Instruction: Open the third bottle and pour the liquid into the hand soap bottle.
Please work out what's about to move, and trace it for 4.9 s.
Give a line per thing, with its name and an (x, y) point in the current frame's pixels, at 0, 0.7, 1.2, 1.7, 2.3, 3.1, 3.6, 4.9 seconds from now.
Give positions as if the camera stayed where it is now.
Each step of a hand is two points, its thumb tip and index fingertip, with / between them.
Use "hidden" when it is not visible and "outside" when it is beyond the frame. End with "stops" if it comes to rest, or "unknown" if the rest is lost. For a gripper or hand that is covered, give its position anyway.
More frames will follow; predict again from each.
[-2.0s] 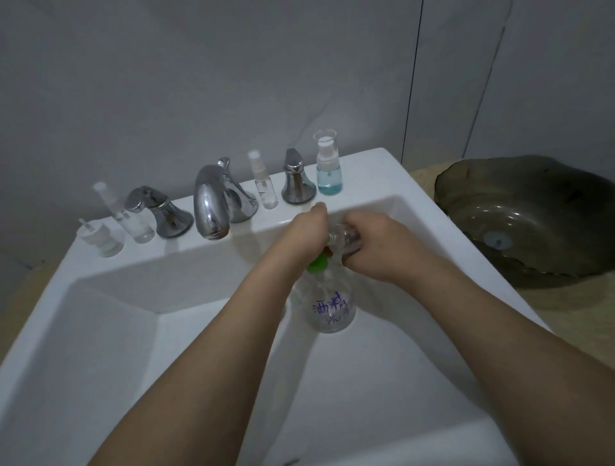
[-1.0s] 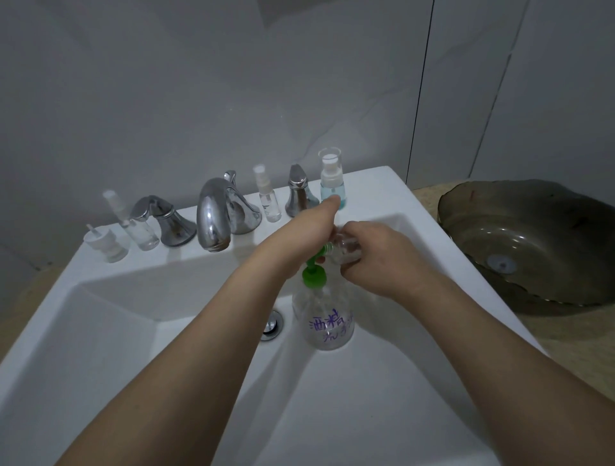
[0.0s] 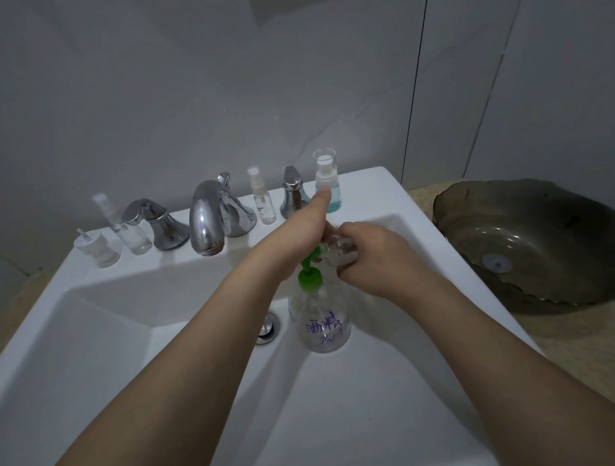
left hand: (328, 187)/(343, 233) (328, 195)/(346, 237) (327, 195)/(341, 236) (328, 198)/(343, 238) (328, 198)/(343, 237) (329, 200)/(345, 236) (324, 191)/(342, 229) (343, 191)/(348, 235)
right hand: (344, 264)/(342, 251) (343, 268)/(328, 249) (343, 264)/(339, 249) (344, 269)/(344, 257) (343, 267)/(341, 254) (342, 270)/(345, 257) (342, 260)/(343, 249) (345, 261)/(342, 247)

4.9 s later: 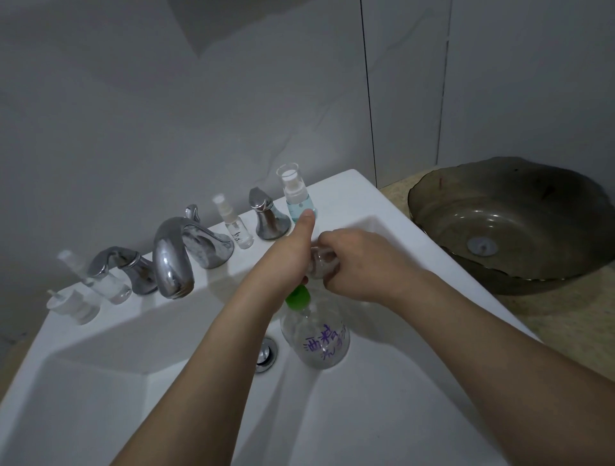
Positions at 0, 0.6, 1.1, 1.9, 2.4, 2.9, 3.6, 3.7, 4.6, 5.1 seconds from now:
left hand: (312, 204)/(328, 246) (303, 208)/(328, 249) (309, 211)/(333, 254) (311, 207)/(332, 253) (296, 203)/(324, 244) (312, 210)/(335, 254) (306, 213)/(332, 271) (306, 212)/(330, 268) (297, 219)/(312, 255) (294, 216)/(300, 258)
right hand: (328, 273)/(323, 260) (321, 275)/(312, 260) (328, 279)/(302, 259) (331, 278)/(303, 258) (328, 277)/(312, 258) (329, 283)/(310, 255) (338, 284)/(337, 272) (339, 284)/(336, 272) (337, 277)/(338, 271) (333, 275)/(337, 268)

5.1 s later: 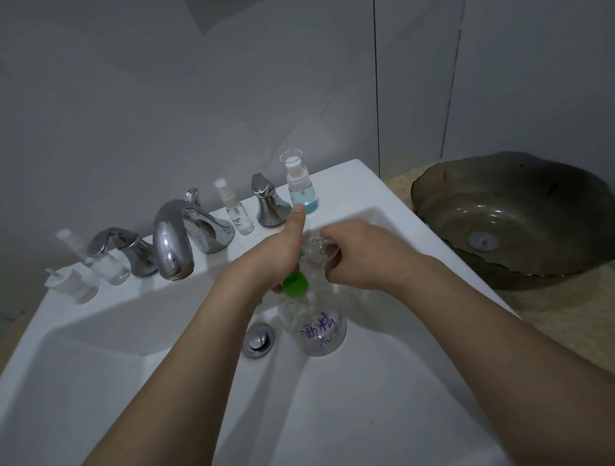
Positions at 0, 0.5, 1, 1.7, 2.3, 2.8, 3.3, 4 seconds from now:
left hand: (295, 203)/(300, 246) (296, 211)/(295, 261) (291, 211)/(299, 273) (290, 225)/(301, 274) (290, 248)/(301, 275) (290, 239)/(301, 276) (296, 242)/(301, 278) (292, 224)/(296, 274)
right hand: (332, 264)/(337, 257) (336, 264)/(339, 262) (332, 261)/(331, 255) (335, 261)/(329, 256) (333, 267)/(332, 263) (333, 270)/(336, 265) (338, 274)/(340, 268) (337, 276)/(338, 268)

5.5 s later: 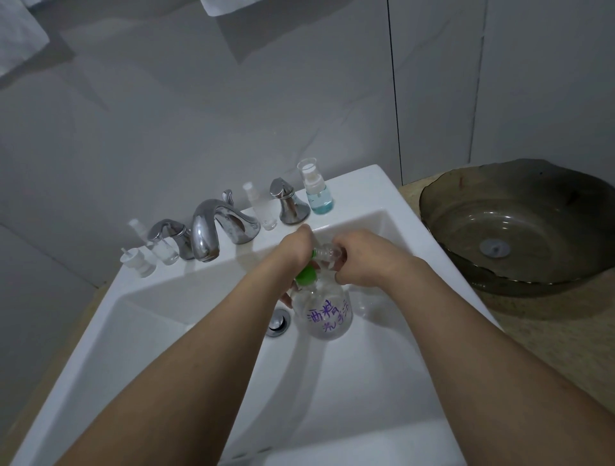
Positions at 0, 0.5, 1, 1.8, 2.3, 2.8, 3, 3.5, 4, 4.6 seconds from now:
left hand: (307, 238)/(319, 266) (304, 216)/(316, 262) (310, 234)/(323, 265) (306, 231)/(321, 262) (302, 223)/(317, 261) (304, 220)/(318, 261) (300, 217)/(316, 259) (305, 221)/(316, 256) (308, 227)/(320, 261) (302, 209)/(312, 259)

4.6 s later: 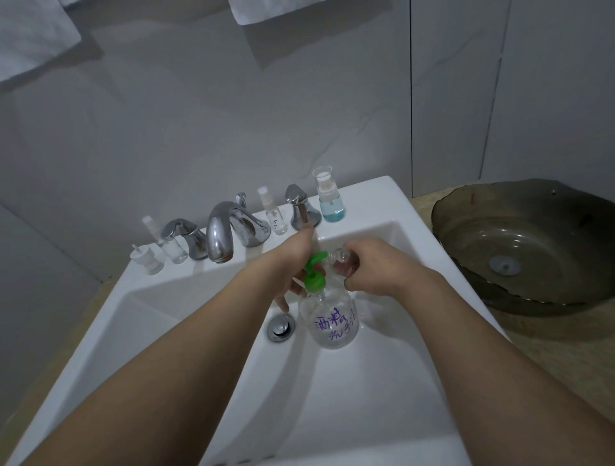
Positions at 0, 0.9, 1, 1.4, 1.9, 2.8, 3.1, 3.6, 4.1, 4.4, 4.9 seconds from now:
small clear plastic bottle: (344, 261) (345, 260) (345, 261) (345, 260) (344, 261) (345, 263) (345, 263) (347, 263) (360, 255) (358, 256) (228, 318)
left hand: (315, 216)/(322, 266) (304, 222)/(313, 262) (304, 220)/(317, 265) (304, 220)/(317, 263) (304, 234)/(310, 264) (297, 256)/(304, 261) (297, 254)/(303, 260) (297, 234)/(312, 253) (283, 235)/(305, 261) (278, 254)/(296, 276) (131, 303)/(175, 328)
right hand: (349, 281)/(346, 271) (350, 280)/(345, 268) (349, 281)/(344, 268) (350, 282)/(346, 270) (348, 283)/(343, 269) (349, 284)/(346, 272) (350, 285)/(346, 272) (351, 286)/(346, 272) (350, 280)/(350, 264) (340, 281)/(344, 264) (193, 351)/(201, 331)

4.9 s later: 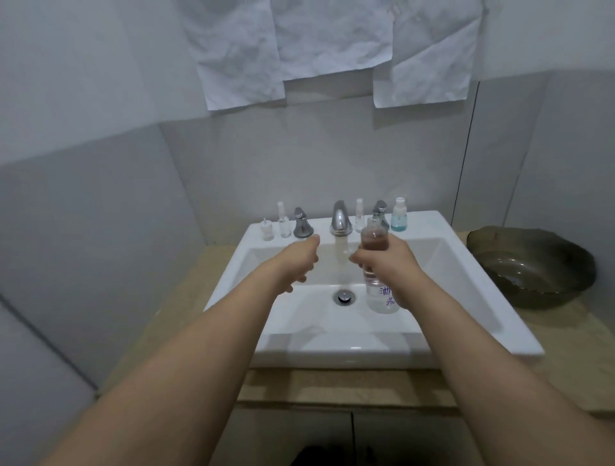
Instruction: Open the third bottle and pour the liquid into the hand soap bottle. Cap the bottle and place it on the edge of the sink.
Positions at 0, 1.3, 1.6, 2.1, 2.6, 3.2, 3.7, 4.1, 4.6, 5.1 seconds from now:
small clear plastic bottle: (375, 244) (298, 251) (299, 251) (297, 250) (291, 254) (288, 261) stops
white spray cap with clear cover: (266, 230) (266, 230) (264, 228) (267, 226) (258, 222) (272, 246) (274, 248) stops
left hand: (315, 234)/(318, 259) (267, 234)/(255, 232) (270, 225)/(262, 223) (272, 226)/(267, 220) (262, 218)/(262, 216) (278, 237)/(272, 244) (278, 241)/(274, 245) (274, 235)/(265, 252) (278, 238)/(271, 248) (277, 245)/(274, 246)
right hand: (352, 258)/(359, 248) (284, 260)/(291, 253) (287, 259)/(294, 255) (285, 262)/(293, 256) (284, 268)/(287, 262) (287, 272)/(288, 266) (289, 271)/(290, 266) stops

